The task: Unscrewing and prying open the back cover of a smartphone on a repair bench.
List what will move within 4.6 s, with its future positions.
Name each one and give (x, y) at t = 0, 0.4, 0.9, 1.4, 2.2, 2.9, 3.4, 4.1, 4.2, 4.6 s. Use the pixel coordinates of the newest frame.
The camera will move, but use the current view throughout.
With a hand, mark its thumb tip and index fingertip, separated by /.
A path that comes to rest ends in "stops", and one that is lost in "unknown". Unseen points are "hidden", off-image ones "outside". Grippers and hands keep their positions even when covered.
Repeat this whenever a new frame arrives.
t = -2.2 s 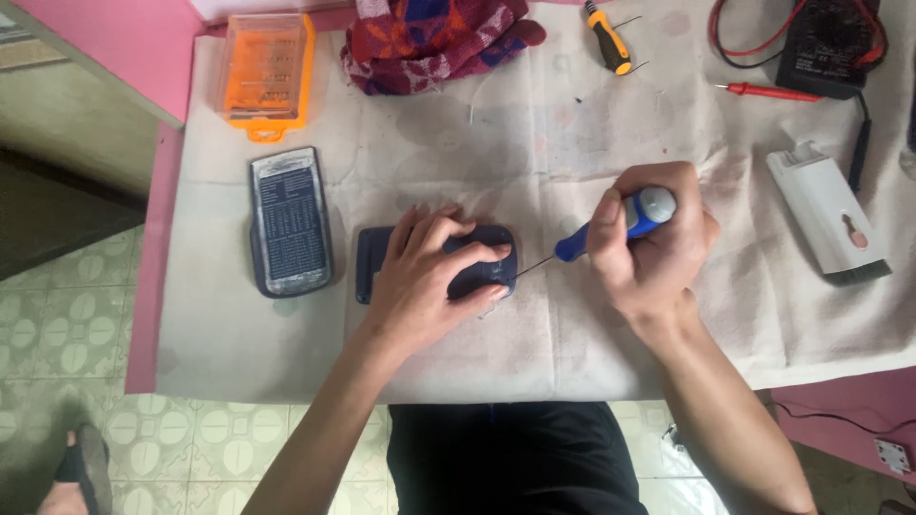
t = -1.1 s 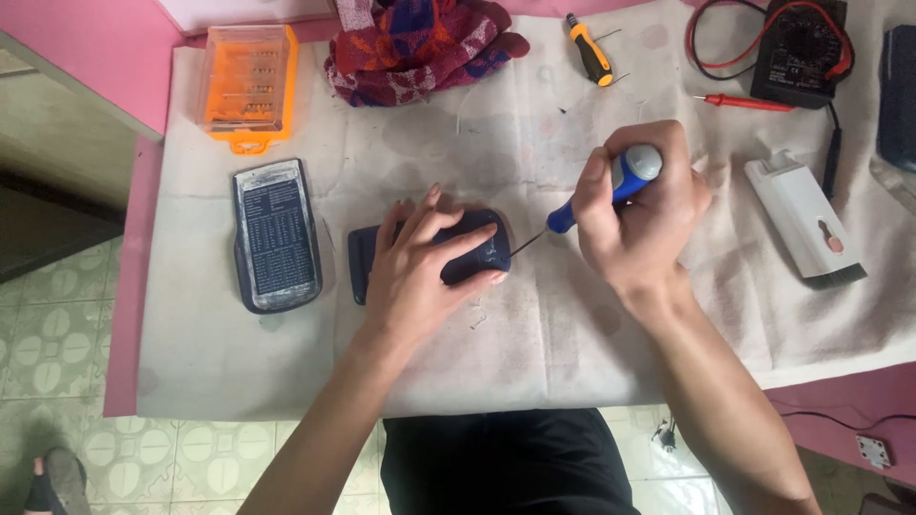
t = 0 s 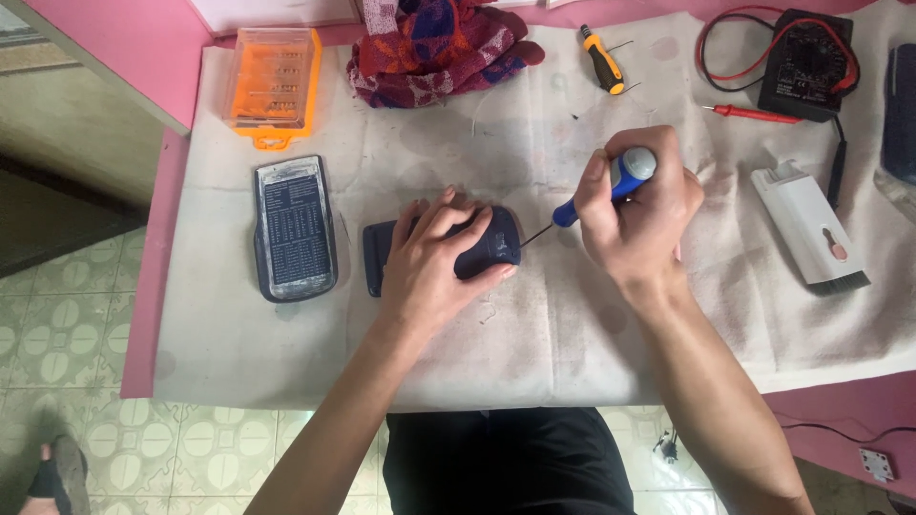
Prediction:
blue-handled screwdriver: (594, 195) (586, 200) (564, 213) (563, 207) (533, 220) (536, 211) (555, 218) (556, 210) (541, 219) (525, 211)
dark blue phone-like device with stickers: (442, 250) (444, 249) (442, 238) (445, 245) (437, 268) stops
left hand: (511, 269)/(493, 211) (511, 269)/(492, 212) (509, 267)/(494, 216) (522, 280)/(489, 218) (539, 254)/(533, 249) (536, 247)/(529, 239) (535, 257)/(530, 252) (529, 257)/(534, 227) (530, 258)/(516, 244) (529, 254)/(531, 237)
right hand: (596, 154)/(608, 156) (588, 162)/(601, 163) (536, 235)/(557, 201) (517, 196)/(608, 193) (479, 159)/(603, 199) (489, 187)/(609, 182) (529, 181)/(635, 171) (544, 209)/(594, 199) (512, 217)/(594, 212) (480, 185)/(436, 175)

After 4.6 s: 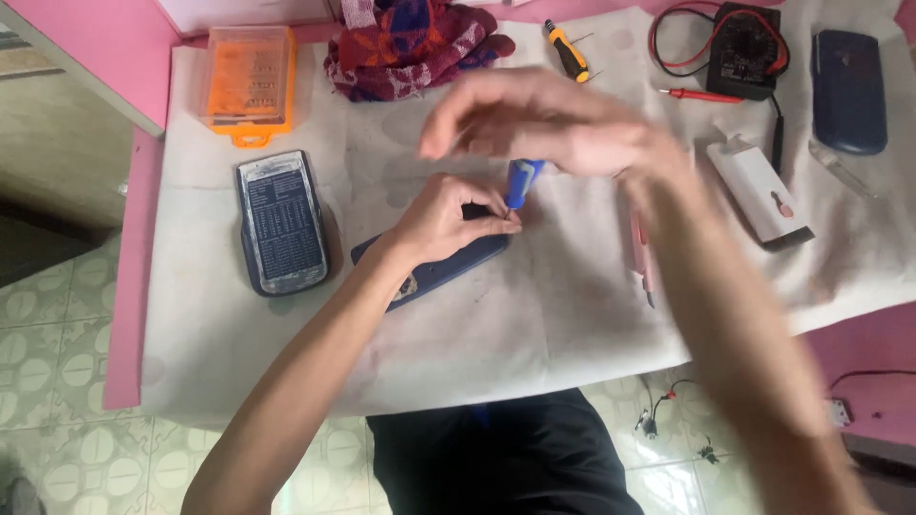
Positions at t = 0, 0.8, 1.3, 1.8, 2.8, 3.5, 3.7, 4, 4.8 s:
blue-handled screwdriver: (522, 179) (542, 179) (509, 197) (504, 188) (532, 186) (523, 211) (521, 216) (531, 201) (524, 206)
left hand: (517, 234)/(517, 219) (520, 230)/(515, 226) (518, 233)/(510, 231) (518, 240)/(516, 190) (524, 235)/(517, 231) (519, 242)/(515, 232) (517, 244)/(516, 234) (516, 242)/(508, 235) (519, 239)/(518, 232)
right hand: (481, 157)/(440, 151) (499, 151)/(471, 150) (503, 84)/(462, 132) (460, 164)/(438, 185) (495, 146)/(486, 150) (507, 204)/(555, 165) (539, 195)/(529, 177) (539, 194)/(545, 155) (499, 228)/(539, 206)

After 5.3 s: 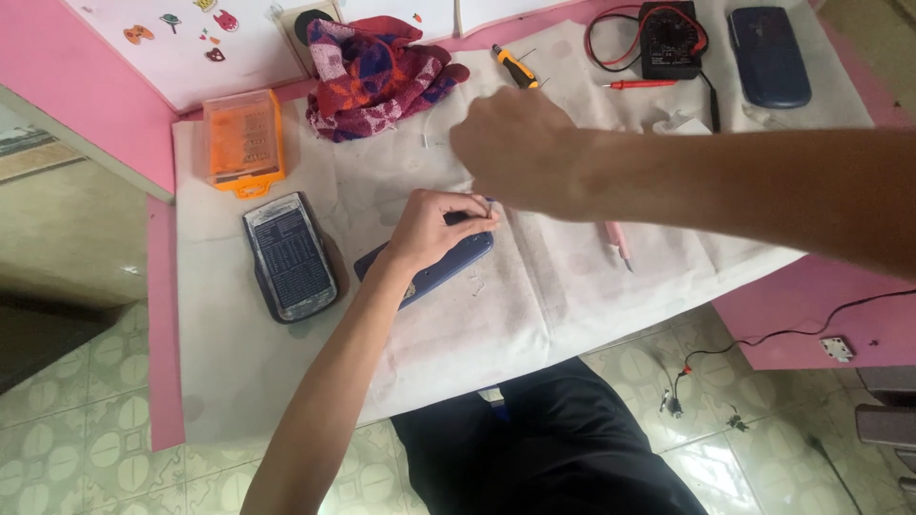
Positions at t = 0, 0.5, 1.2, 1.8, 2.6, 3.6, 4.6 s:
blue-handled screwdriver: (490, 199) hidden hidden (480, 168) hidden (598, 134) (597, 138)
dark blue phone-like device with stickers: (425, 260) (424, 257) (423, 256) (425, 256) (424, 252) (444, 222) (457, 230)
left hand: (497, 228)/(495, 217) (495, 224)/(491, 219) (493, 221)/(489, 212) (494, 224)/(492, 216) (497, 221)/(499, 211) (464, 237)/(451, 208) (448, 283)/(416, 214)
right hand: (469, 192)/(495, 155) (489, 155)/(495, 170) (479, 161)/(490, 170) (475, 192)/(487, 164) (496, 179)/(511, 163) (582, 117)/(593, 92) (523, 76)/(514, 71)

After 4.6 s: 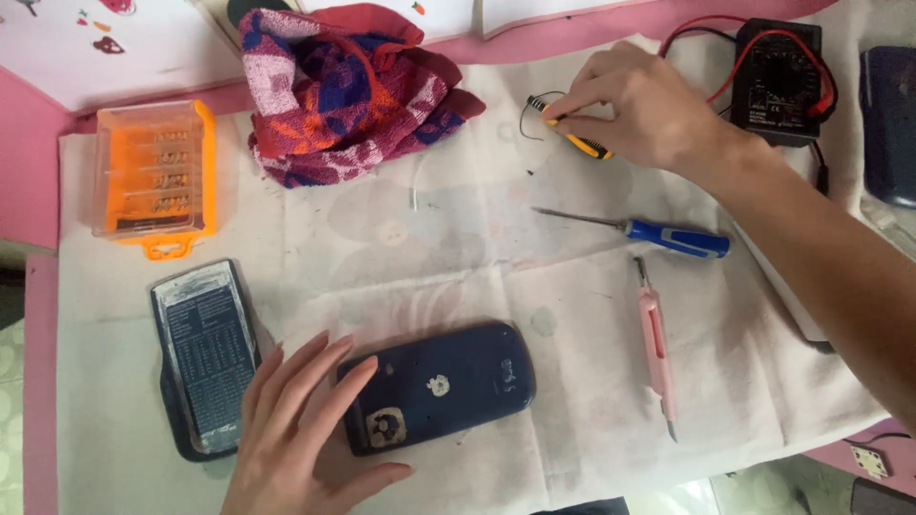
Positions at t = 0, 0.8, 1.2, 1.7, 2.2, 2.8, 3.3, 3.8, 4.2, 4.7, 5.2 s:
dark blue phone-like device with stickers: (437, 389) (429, 395) (425, 412) stops
left hand: (415, 468)/(377, 363) (417, 448)/(379, 364) (409, 471)/(357, 416) outside outside (382, 470)/(313, 454) (417, 431)/(369, 366) stops
right hand: (559, 123)/(546, 115) (566, 129)/(571, 126) (493, 241)/(487, 232) outside (424, 497)/(405, 493) (420, 403)/(415, 397) (407, 380)/(401, 373) (407, 389)/(398, 378) (417, 392)/(405, 380) (420, 391)/(402, 377) (415, 383)/(406, 378)

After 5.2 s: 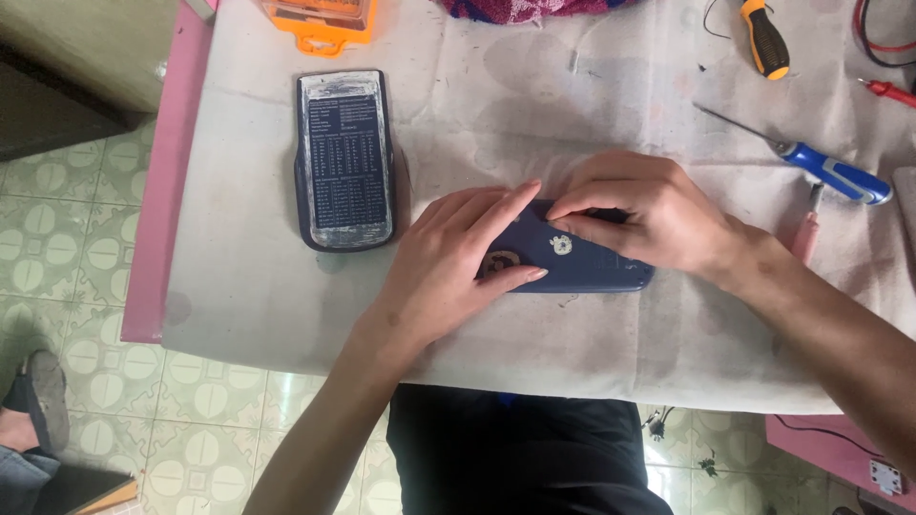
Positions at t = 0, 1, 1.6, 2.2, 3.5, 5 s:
left hand: (542, 272)/(536, 186) (542, 272)/(537, 186) (540, 272)/(537, 183) (540, 273)/(536, 184) (542, 272)/(535, 182) (556, 297)/(558, 216)
right hand: (558, 225)/(552, 217) (546, 223)/(550, 216) (550, 219)/(547, 212) (552, 232)/(546, 211) (548, 220)/(537, 209) (749, 64)/(748, 49)

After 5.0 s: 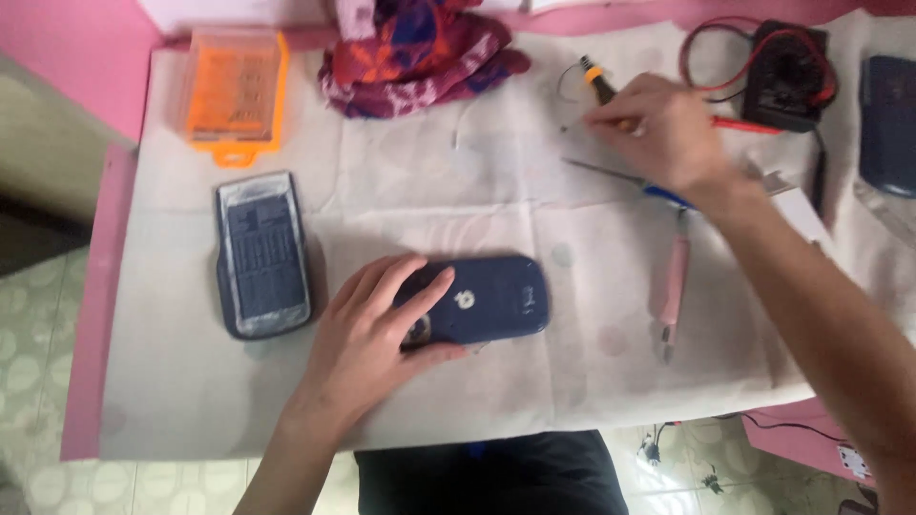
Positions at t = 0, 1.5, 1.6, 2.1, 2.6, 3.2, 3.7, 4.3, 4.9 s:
left hand: (466, 346)/(449, 275) (454, 356)/(443, 269) (454, 358)/(443, 270) (454, 357)/(434, 261) (455, 364)/(430, 254) (455, 364)/(428, 252) (454, 362)/(428, 252) (453, 361)/(429, 251) (444, 362)/(432, 256)
right hand: (598, 122)/(593, 111) (467, 318)/(469, 315) (456, 325)/(459, 321) (442, 353)/(429, 347) (446, 353)/(445, 351) (453, 332)/(448, 325) (456, 336)/(448, 330) (463, 351)/(451, 330) (579, 131)/(617, 91)

